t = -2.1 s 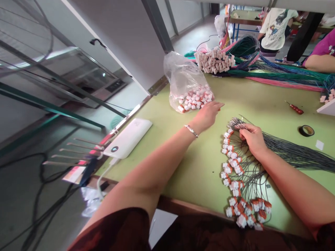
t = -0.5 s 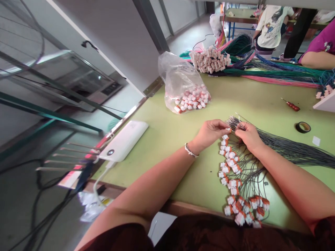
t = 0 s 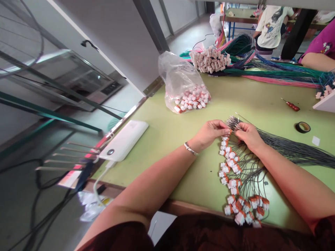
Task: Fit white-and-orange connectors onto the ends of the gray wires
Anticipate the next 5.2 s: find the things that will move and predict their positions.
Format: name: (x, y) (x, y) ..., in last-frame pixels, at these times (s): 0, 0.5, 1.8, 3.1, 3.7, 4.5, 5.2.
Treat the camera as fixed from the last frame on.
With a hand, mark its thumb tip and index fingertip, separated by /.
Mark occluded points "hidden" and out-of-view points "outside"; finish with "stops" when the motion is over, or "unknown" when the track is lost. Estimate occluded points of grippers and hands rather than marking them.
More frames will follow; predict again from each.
white-and-orange connector: (230, 131) (229, 131) (223, 139) (223, 139) (223, 139) hidden hidden
left hand: (232, 132)/(228, 131) (231, 130)/(227, 130) (205, 106)/(207, 105) (231, 133)/(231, 131) (231, 132)/(229, 130) (214, 121)/(217, 121) (209, 119)/(206, 106)
right hand: (234, 133)/(237, 134) (235, 133)/(236, 133) (236, 131)/(236, 130) (234, 134)/(237, 134) (234, 133)/(235, 133) (235, 125)/(237, 131) (234, 129)/(235, 129)

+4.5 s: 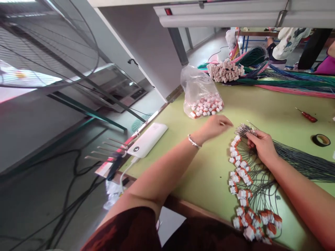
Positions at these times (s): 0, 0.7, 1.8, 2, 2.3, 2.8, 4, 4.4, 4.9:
bunch of wired white-and-orange connectors: (246, 195) (246, 195) (246, 195) (246, 195) (246, 195) (246, 195) (246, 195) (246, 195) (253, 203)
white-and-orange connector: hidden hidden hidden (238, 133) (240, 136) (240, 136) (242, 140) (242, 145) (240, 153)
left hand: (226, 127)/(229, 127) (221, 125)/(219, 114) (232, 126)/(233, 122) (237, 134)/(238, 131) (240, 137)/(241, 132) (240, 139)/(240, 134) (246, 142)/(243, 139) (242, 150)/(244, 147) (246, 145)/(247, 148)
right hand: (246, 132)/(248, 139) (246, 137)/(247, 137) (248, 140)/(249, 140) (247, 140)/(248, 141) (246, 139)/(248, 140) (247, 140)/(249, 142) (246, 142)/(248, 142) (248, 133)/(249, 139) (247, 136)/(245, 139)

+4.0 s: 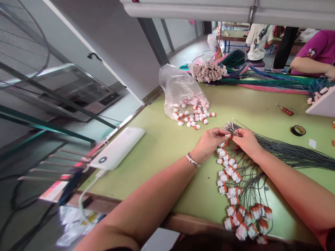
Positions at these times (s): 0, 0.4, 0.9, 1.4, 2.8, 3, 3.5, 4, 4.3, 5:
bunch of wired white-and-orange connectors: (237, 192) (237, 192) (243, 199) (253, 204) (248, 203) stops
white-and-orange connector: (228, 137) (228, 142) (226, 150) hidden (220, 154) stops
left hand: (232, 138)/(229, 136) (228, 147)/(231, 144) (232, 141)/(233, 144) (244, 162)/(238, 168) (224, 135)/(225, 135) (221, 133)/(223, 130) (222, 134)/(225, 131) (227, 134)/(224, 133) stops
right hand: (232, 139)/(234, 138) (233, 129)/(234, 135) (232, 132)/(231, 136) (233, 134)/(233, 135) (231, 138)/(231, 139) stops

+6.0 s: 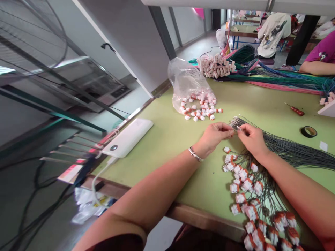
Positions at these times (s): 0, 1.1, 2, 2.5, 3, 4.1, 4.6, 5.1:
white-and-orange connector: (234, 132) (225, 144) stops
white-and-orange connector: hidden (230, 129) (231, 131) (235, 133) (233, 133) (236, 132) (227, 145) (228, 137)
left hand: (234, 134)/(232, 132) (229, 129)/(232, 128) (231, 130)/(232, 129) (235, 135)/(235, 134) (232, 132)/(232, 132) (238, 133)/(235, 132) (225, 141)/(226, 142) (206, 119)/(207, 118)

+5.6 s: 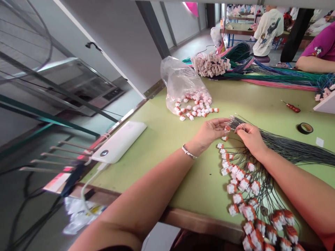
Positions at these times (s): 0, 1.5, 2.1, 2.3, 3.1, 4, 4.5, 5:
white-and-orange connector: (227, 128) (232, 133) (230, 132) (230, 132) stops
left hand: (230, 133)/(231, 123) (231, 135)/(235, 133) stops

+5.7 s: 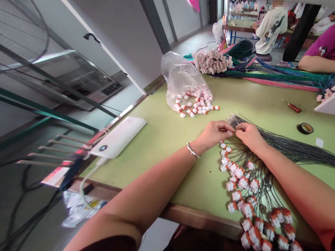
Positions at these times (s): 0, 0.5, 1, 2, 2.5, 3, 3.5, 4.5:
white-and-orange connector: (231, 132) (230, 135) (220, 147) stops
left hand: (234, 135)/(233, 133) (231, 139)/(234, 138) (203, 114)/(198, 113) (234, 131)/(232, 132) (232, 129)/(233, 130) (227, 128)/(229, 126) (229, 129)/(228, 127) (232, 130)/(229, 130)
right hand: (236, 132)/(237, 132) (238, 125)/(236, 127) (240, 129)/(234, 123) (235, 134)/(235, 139) (234, 130)/(237, 132) (238, 131)/(238, 134) (237, 133)/(238, 134) (234, 134)/(235, 135)

